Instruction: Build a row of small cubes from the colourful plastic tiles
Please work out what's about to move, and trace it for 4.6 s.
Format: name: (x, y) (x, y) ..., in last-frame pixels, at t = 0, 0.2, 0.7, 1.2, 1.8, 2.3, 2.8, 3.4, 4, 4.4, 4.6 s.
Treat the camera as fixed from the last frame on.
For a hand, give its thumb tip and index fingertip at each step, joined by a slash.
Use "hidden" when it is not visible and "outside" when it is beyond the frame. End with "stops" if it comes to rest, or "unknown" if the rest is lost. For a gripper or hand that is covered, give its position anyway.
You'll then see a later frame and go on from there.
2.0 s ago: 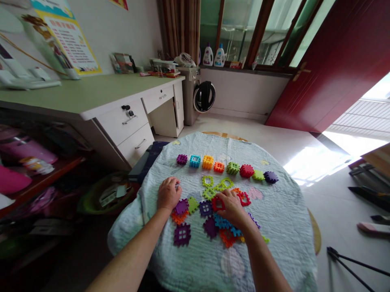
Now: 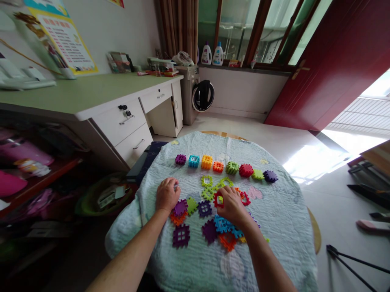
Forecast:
red square frame tile: (219, 200) (232, 193) (248, 167) (247, 166) (247, 167) (247, 167) (247, 167) (247, 167) hidden hidden hidden
red square frame tile: (244, 198) (244, 198) (244, 198) (244, 198) (244, 198) (244, 198) (244, 199) (253, 191) (251, 166) stops
right hand: (220, 207)/(217, 197) (233, 200)/(228, 190) (249, 173)/(247, 165) (248, 173)/(245, 165) (250, 171)/(248, 159) (242, 200)/(243, 192) (244, 205)/(240, 192) (247, 195)/(250, 185) (251, 172)/(247, 163) (253, 175)/(254, 167) (247, 216)/(247, 199)

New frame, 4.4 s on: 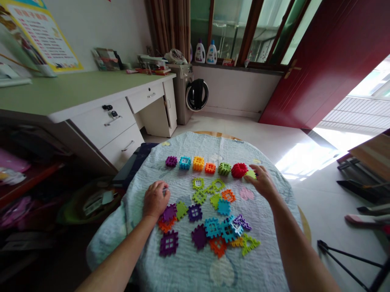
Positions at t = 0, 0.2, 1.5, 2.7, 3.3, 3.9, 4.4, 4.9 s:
blue window tile: (213, 227) (213, 227) (211, 224) (226, 222) (227, 221) (226, 221) (226, 224) (197, 182)
right hand: (245, 177)/(246, 168) (239, 219)/(239, 201) (218, 232)/(209, 226) (229, 219)/(223, 212) (231, 228)/(224, 211) (228, 232)/(220, 214) (228, 233)/(225, 221) (196, 190)/(195, 177)

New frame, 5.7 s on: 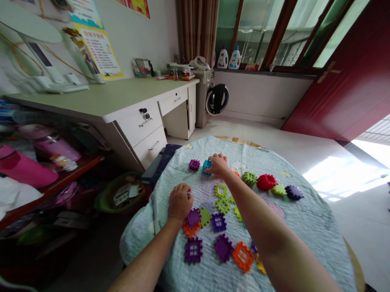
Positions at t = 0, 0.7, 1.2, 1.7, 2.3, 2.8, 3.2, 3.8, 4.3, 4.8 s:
blue square frame tile: (285, 238) (285, 238) (285, 238) (285, 238) (285, 238) (283, 241) (282, 241) (266, 225) (210, 169) (207, 165)
solid blue square tile: (252, 222) (252, 222) (252, 222) (251, 229) (256, 228) (281, 236) (280, 236) (264, 221) (210, 166) (207, 163)
right hand: (205, 170)/(208, 163) (280, 227)/(276, 220) (259, 227)/(254, 213) (252, 234)/(252, 231) (256, 235)/(250, 214) (291, 248)/(270, 226) (291, 248)/(268, 226) (268, 232)/(257, 216) (210, 174)/(211, 163) (208, 170)/(209, 160)

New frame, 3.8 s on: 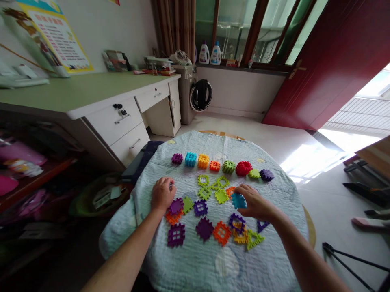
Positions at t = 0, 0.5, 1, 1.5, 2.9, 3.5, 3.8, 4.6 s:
blue square frame tile: (239, 203) (191, 160) (189, 157) (189, 158) hidden hidden hidden hidden
solid blue square tile: (239, 200) (191, 158) stops
dark purple window tile: (200, 208) (200, 208) (200, 208) (200, 208) (200, 208) (227, 202) (232, 200) (232, 201)
right hand: (242, 210)/(234, 197) (192, 165)/(193, 156) (190, 162)/(191, 153) (191, 163)/(191, 155) (198, 216)/(204, 211) (231, 196)/(228, 195) (232, 203)/(233, 194) (238, 220)/(235, 221)

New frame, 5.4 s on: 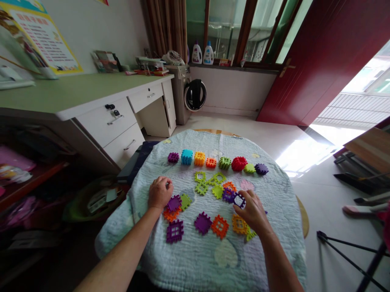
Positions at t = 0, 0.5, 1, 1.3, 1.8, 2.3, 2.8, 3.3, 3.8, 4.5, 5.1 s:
dark purple window tile: (229, 195) (227, 195) (227, 195) (229, 194) (265, 168) (262, 168) (261, 168) hidden hidden hidden hidden
dark purple square frame tile: (239, 200) (229, 194) (228, 194) (230, 194) (266, 167) (262, 166) stops
dark purple triangle tile: (260, 212) (260, 212) (260, 212) (260, 212) (260, 212) (260, 212) (260, 212) (260, 212) (259, 213) (265, 175) (264, 165)
right hand: (237, 205)/(236, 194) (229, 201)/(226, 189) (228, 201)/(225, 188) (231, 200)/(227, 190) (266, 172)/(263, 163) (265, 172)/(259, 164) (264, 172)/(258, 164) (268, 182)/(267, 178) (265, 217)/(255, 208) (263, 177)/(267, 178) (264, 165)/(268, 166)

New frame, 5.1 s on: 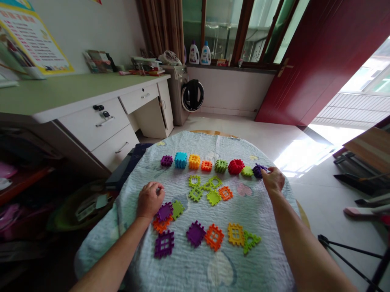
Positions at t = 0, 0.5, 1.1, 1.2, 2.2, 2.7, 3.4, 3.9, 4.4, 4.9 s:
solid purple square tile: (165, 212) (165, 212) (165, 212) (165, 212) (165, 212) (171, 208) (163, 201) (164, 199) (165, 197) (171, 200)
left hand: (161, 190)/(162, 190) (160, 190)/(163, 190) (161, 190)/(162, 191) (161, 189)/(163, 190) (187, 188)/(192, 181) (176, 217)/(178, 193) (170, 204)/(170, 193) (178, 213)/(180, 198) (169, 196)/(170, 188) (172, 190)/(175, 184)
right hand: (262, 168)/(266, 169) (251, 193)/(251, 192) (249, 192)/(253, 189) (248, 192)/(254, 188) (248, 191)/(254, 188) (248, 192)/(253, 189) (248, 191)/(252, 189) (248, 191)/(253, 188) (248, 192)/(252, 188) (245, 196)/(246, 192)

